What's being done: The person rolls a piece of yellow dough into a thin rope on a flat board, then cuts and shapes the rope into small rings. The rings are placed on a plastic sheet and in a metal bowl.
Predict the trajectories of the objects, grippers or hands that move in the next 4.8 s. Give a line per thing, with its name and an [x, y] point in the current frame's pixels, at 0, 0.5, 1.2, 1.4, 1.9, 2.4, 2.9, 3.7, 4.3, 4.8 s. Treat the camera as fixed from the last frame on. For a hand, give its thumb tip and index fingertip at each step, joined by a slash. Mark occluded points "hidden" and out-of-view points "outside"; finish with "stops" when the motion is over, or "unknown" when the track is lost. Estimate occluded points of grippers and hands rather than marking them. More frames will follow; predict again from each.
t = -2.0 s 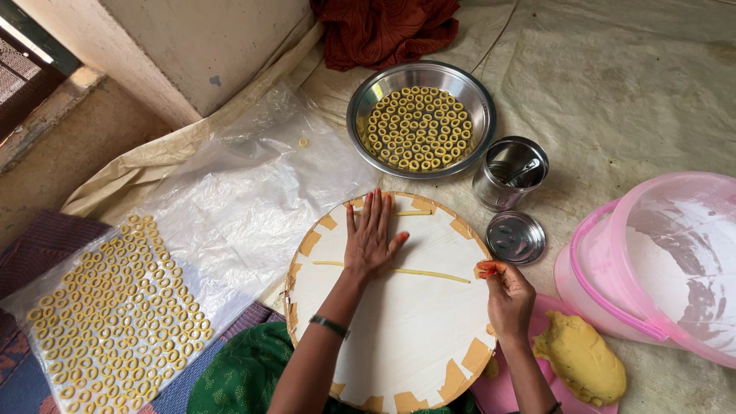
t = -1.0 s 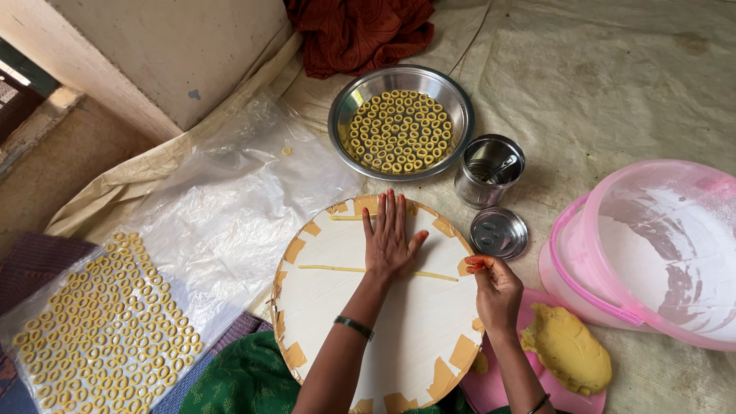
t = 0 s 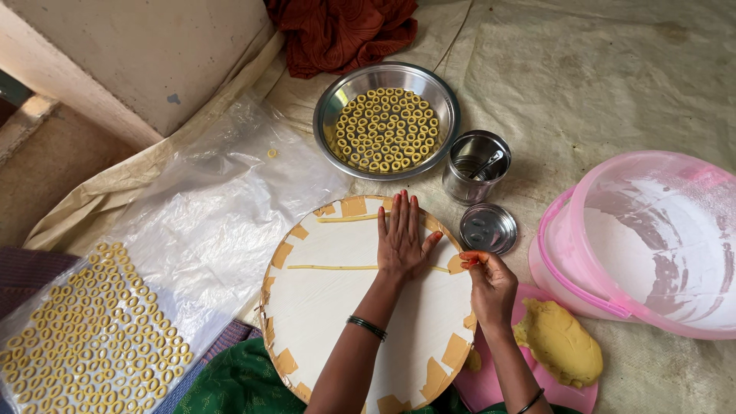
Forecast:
long yellow dough rope: [369, 268] [370, 315] [374, 276] [372, 300] [374, 271] [374, 303] [375, 277] [376, 305] [379, 279] [377, 289]
left hand: [442, 232]/[410, 196] [458, 348]/[427, 294] [455, 262]/[429, 221] [460, 323]/[435, 270] [468, 251]/[437, 212] [480, 348]/[461, 292] [476, 263]/[452, 224] [482, 332]/[465, 284] [457, 288]/[435, 242] [463, 306]/[438, 258]
right hand: [471, 261]/[466, 253] [473, 262]/[467, 256] [481, 259]/[476, 250] stops

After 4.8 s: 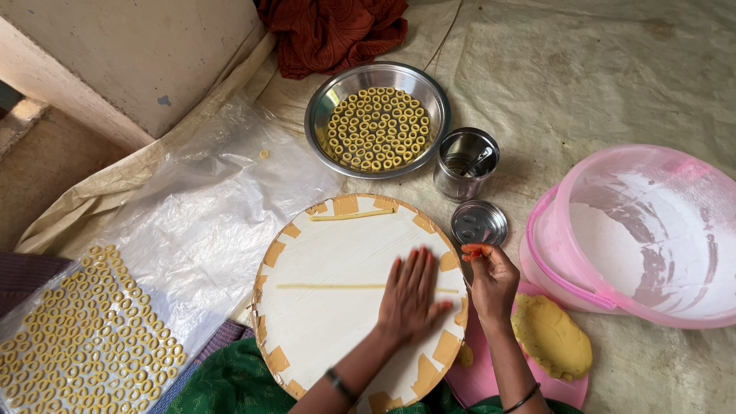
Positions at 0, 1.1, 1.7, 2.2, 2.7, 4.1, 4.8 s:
long yellow dough rope: [368, 286] [369, 274] [369, 298] [370, 271] [369, 294] [364, 307] [363, 302]
left hand: [452, 302]/[428, 255] [421, 272]/[398, 226] [426, 334]/[405, 279] [401, 248]/[375, 209] [402, 302]/[381, 255] [350, 295]/[326, 253] [352, 299]/[330, 253]
right hand: [474, 254]/[469, 246] [467, 256]/[462, 248] [467, 256]/[462, 249] [466, 256]/[460, 248] [466, 256]/[461, 250] [461, 260]/[455, 252] [460, 259]/[456, 251]

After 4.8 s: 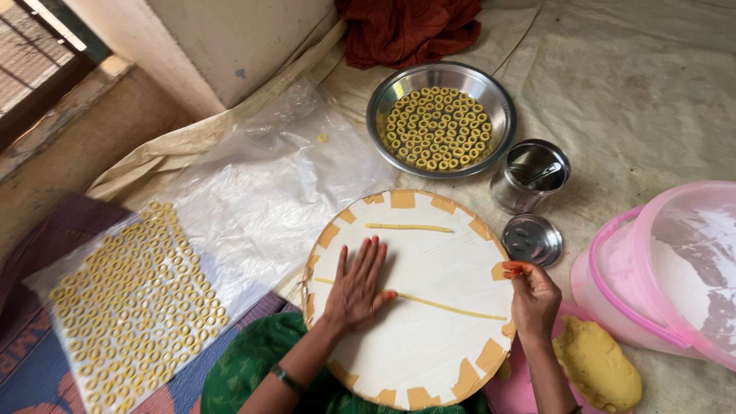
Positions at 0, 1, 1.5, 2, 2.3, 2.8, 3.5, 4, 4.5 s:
long yellow dough rope: [409, 298] [409, 288] [407, 288] [410, 284] [407, 310] [410, 267] [408, 300] [410, 278] [410, 300]
left hand: [399, 293]/[383, 245] [378, 264]/[360, 222] [486, 290]/[461, 242] [494, 297]/[478, 247] [493, 350]/[474, 292] [506, 250]/[488, 205] [517, 316]/[499, 263] [530, 301]/[517, 253] [537, 324]/[522, 273]
right hand: [514, 271]/[510, 263] [515, 270]/[510, 261] [524, 269]/[520, 261] [527, 268]/[523, 259] [526, 269]/[522, 261] [529, 267]/[524, 259] [533, 269]/[530, 261] [538, 269]/[533, 260] [541, 267]/[538, 261]

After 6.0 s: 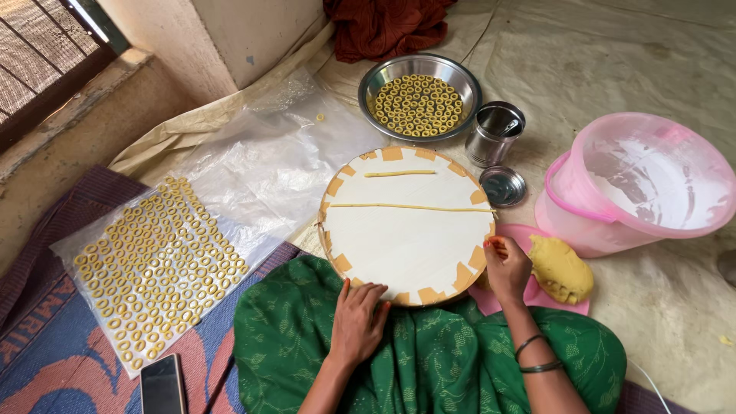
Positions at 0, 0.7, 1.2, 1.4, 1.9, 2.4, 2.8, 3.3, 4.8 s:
long yellow dough rope: [411, 207] [411, 207] [411, 207] [411, 207] [411, 207] [414, 201] [407, 205] [406, 199] [414, 190]
left hand: [386, 304]/[383, 288] [304, 265]/[290, 247] [319, 251]/[307, 236] [301, 238]/[298, 224] [313, 244]/[311, 232] [308, 189]/[307, 178] [322, 164]/[327, 159] [327, 165]/[332, 158] [354, 174]/[361, 173]
right hand: [486, 243]/[492, 239] [459, 314]/[461, 291] [542, 374]/[525, 318] [514, 360]/[502, 309] [405, 252]/[409, 243] [380, 209]/[380, 202] [379, 205]/[379, 203] [353, 205]/[352, 197] [368, 182]/[370, 182]

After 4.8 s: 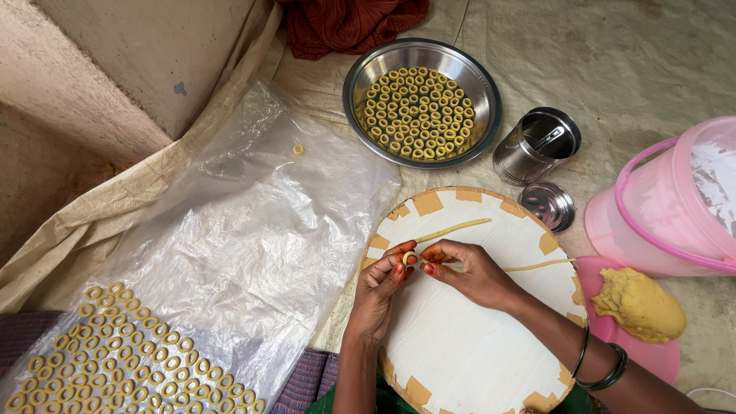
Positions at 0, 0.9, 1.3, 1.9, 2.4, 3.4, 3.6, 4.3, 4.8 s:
small yellow dough ring: [409, 259] [419, 267] [385, 250] [385, 257] [385, 257] [421, 260] [419, 265] stops
left hand: [404, 264]/[414, 260] [418, 275]/[419, 266] [388, 259]/[392, 246] [385, 270]/[390, 259] [389, 265]/[393, 256] [413, 271]/[415, 260] [412, 270]/[416, 264] [422, 278]/[422, 272] [417, 272]/[421, 268]
right hand: [425, 271]/[420, 262] [424, 282]/[422, 282] [432, 267]/[428, 269] [426, 282]/[422, 282] [421, 288]/[419, 277] [430, 264]/[422, 255] [428, 273]/[420, 256] [428, 275]/[419, 267] [430, 270]/[422, 260]

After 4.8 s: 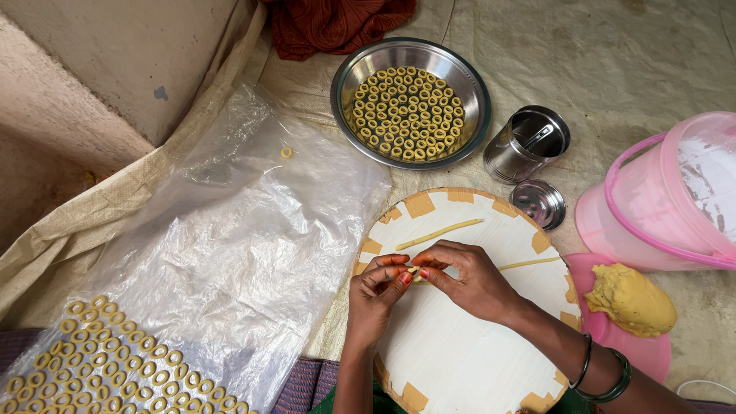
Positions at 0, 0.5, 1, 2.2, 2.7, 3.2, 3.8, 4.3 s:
left hand: [410, 276]/[414, 271] [413, 275]/[414, 265] [413, 278]/[418, 274] [378, 261]/[384, 255] [378, 263]/[384, 256] [410, 281]/[421, 283] [404, 270]/[413, 273] [417, 276]/[421, 266]
right hand: [424, 274]/[415, 264] [425, 273]/[418, 260] [428, 268]/[419, 259] [409, 272]/[400, 259] [424, 291]/[421, 280] [439, 275]/[433, 269] [423, 278]/[417, 269] [420, 287]/[412, 290]

